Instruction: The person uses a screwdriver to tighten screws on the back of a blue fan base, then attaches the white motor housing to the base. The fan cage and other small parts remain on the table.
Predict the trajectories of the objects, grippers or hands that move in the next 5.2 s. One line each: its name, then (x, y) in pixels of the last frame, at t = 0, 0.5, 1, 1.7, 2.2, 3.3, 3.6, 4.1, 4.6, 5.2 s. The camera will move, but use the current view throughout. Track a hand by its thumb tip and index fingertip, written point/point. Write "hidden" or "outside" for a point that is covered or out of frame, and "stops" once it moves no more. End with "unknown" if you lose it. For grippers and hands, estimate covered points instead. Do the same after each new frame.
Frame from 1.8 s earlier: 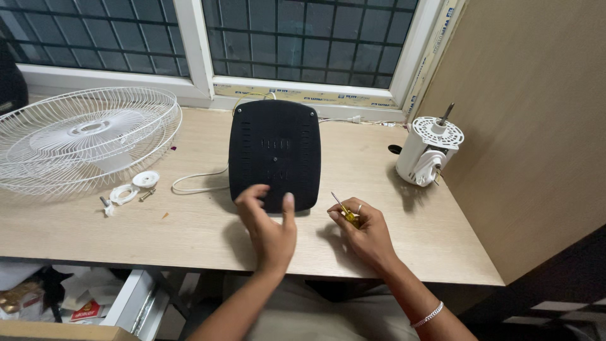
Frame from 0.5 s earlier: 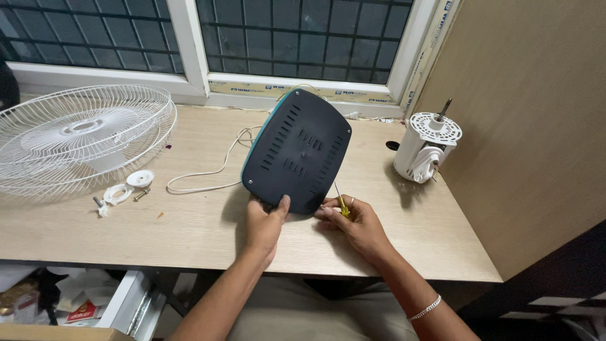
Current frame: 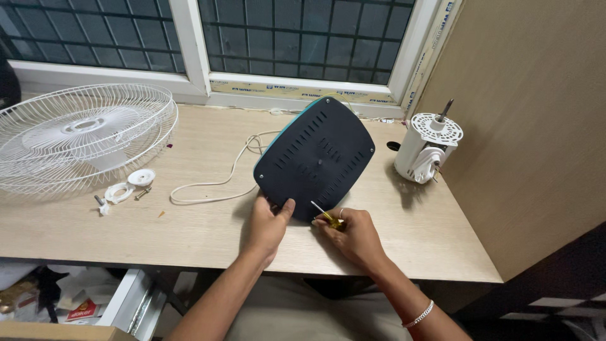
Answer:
blue fan base with black underside: (314, 159) (316, 159) (316, 159) (326, 163) (336, 170) stops
yellow-handled screwdriver: (329, 216) (331, 214) (329, 215) (337, 212) (336, 220) (336, 235) (332, 233) (337, 236) stops
left hand: (294, 199)/(286, 191) (295, 201)/(287, 194) (296, 202)/(288, 200) (306, 204)/(289, 188) (301, 201)/(286, 190) (302, 202)/(296, 192) (303, 202)/(297, 193) (302, 204)/(293, 195) stops
right hand: (319, 225)/(318, 219) (317, 222)/(317, 221) (316, 222)/(320, 214) (325, 213)/(329, 205) (330, 223)/(333, 217) (326, 229)/(330, 231) (320, 238)/(331, 226) (325, 230)/(328, 229) stops

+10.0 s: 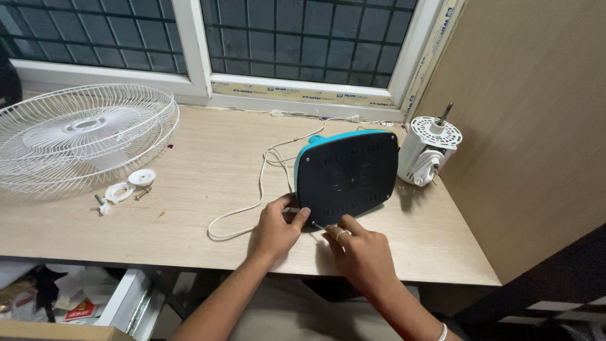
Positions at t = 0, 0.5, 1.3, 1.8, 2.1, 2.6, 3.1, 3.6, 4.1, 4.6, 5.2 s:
blue fan base with black underside: (347, 177) (347, 177) (347, 178) (344, 178) (344, 177) (341, 180) (348, 174) (350, 168) (342, 180) (323, 176) (319, 187)
yellow-handled screwdriver: (329, 232) (340, 239) (368, 216) (402, 200) (399, 199) (402, 204) (405, 210) (408, 218) stops
white power cord: (259, 199) (259, 199) (259, 199) (259, 199) (259, 199) (259, 199) (259, 199) (259, 199) (259, 199) (259, 199) (298, 156)
left hand: (308, 210)/(303, 207) (309, 213)/(303, 206) (304, 210)/(300, 202) (302, 208)/(298, 198) (303, 205)/(298, 199) (319, 217)/(304, 197) (295, 211)/(297, 185) (301, 204)/(292, 186) (279, 200)/(284, 180) (254, 188)/(268, 167) (256, 190)/(275, 168)
right hand: (328, 239)/(329, 229) (323, 235)/(328, 234) (354, 212)/(355, 211) (397, 205)/(405, 205) (396, 200)/(405, 190) (380, 196)/(392, 175) (391, 195)/(399, 168) (404, 185)/(404, 170) (377, 201)/(386, 166) (385, 177)/(389, 143) (328, 184)/(336, 182)

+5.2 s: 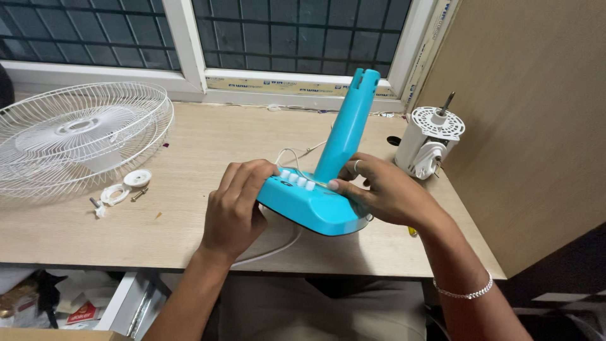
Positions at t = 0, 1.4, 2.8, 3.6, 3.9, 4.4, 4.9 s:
blue fan base with black underside: (319, 187) (255, 199) (57, 81) (129, 80) (138, 92) (218, 143) (274, 164)
white power cord: (292, 156) (378, 177) (292, 122) (315, 170) (306, 169) (304, 161) (316, 152)
left hand: (255, 191)/(273, 168) (195, 199)/(178, 160) (70, 173)/(35, 150) (91, 167)/(51, 142) (84, 165)/(57, 146) (169, 184)/(179, 155) (252, 198)/(267, 183)
right hand: (328, 184)/(336, 181) (478, 92)/(467, 103) (367, 120)/(385, 81) (299, 171)/(298, 164) (330, 164)/(338, 143) (322, 178)/(323, 159) (339, 172)/(331, 168)

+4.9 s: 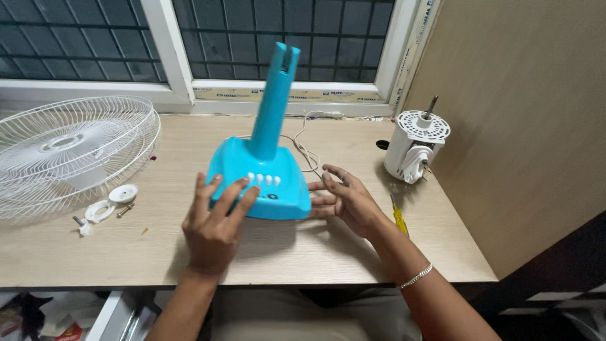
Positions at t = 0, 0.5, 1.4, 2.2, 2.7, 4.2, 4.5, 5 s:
blue fan base with black underside: (262, 166) (327, 158) (343, 150) (286, 146) (296, 141) (234, 147) stops
white power cord: (307, 152) (262, 139) (239, 134) (260, 115) stops
left hand: (242, 201)/(256, 186) (279, 181)/(276, 165) (251, 157)/(256, 146) (261, 147)/(279, 151) (256, 153)/(281, 132) (226, 180)/(183, 160) (308, 182)/(290, 166) (287, 144)/(286, 151)
right hand: (330, 171)/(322, 167) (355, 166)/(347, 158) (373, 172)/(347, 175) (301, 167)/(289, 174) (291, 176)/(280, 170) (461, 114)/(471, 114) (459, 139)/(453, 128) (430, 151)/(437, 129)

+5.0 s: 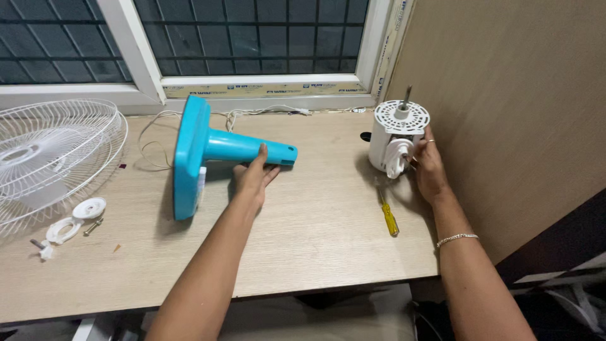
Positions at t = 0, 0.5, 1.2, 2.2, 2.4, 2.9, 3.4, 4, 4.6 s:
blue fan base with black underside: (204, 152) (192, 149) (189, 149) (193, 150) (188, 149) (190, 148) (196, 151) (200, 151) (195, 151)
white fan motor housing: (398, 138) (397, 138) (398, 140) (373, 150) (365, 152) (351, 148) (346, 151) (347, 161) (349, 168)
left hand: (266, 144)/(266, 151) (259, 141)/(265, 149) (263, 142)/(268, 147) (273, 148)/(265, 144) (267, 142)/(283, 141) (263, 142)/(279, 135) (273, 149)/(280, 146) (279, 148)/(287, 150) (276, 146)/(276, 146)
right hand: (416, 145)/(421, 120) (410, 150)/(418, 118) (382, 170)/(416, 125) (354, 162)/(389, 140) (347, 163)/(387, 142) (331, 163)/(378, 144) (325, 168)/(375, 146) (319, 180)/(355, 127) (316, 180)/(316, 150)

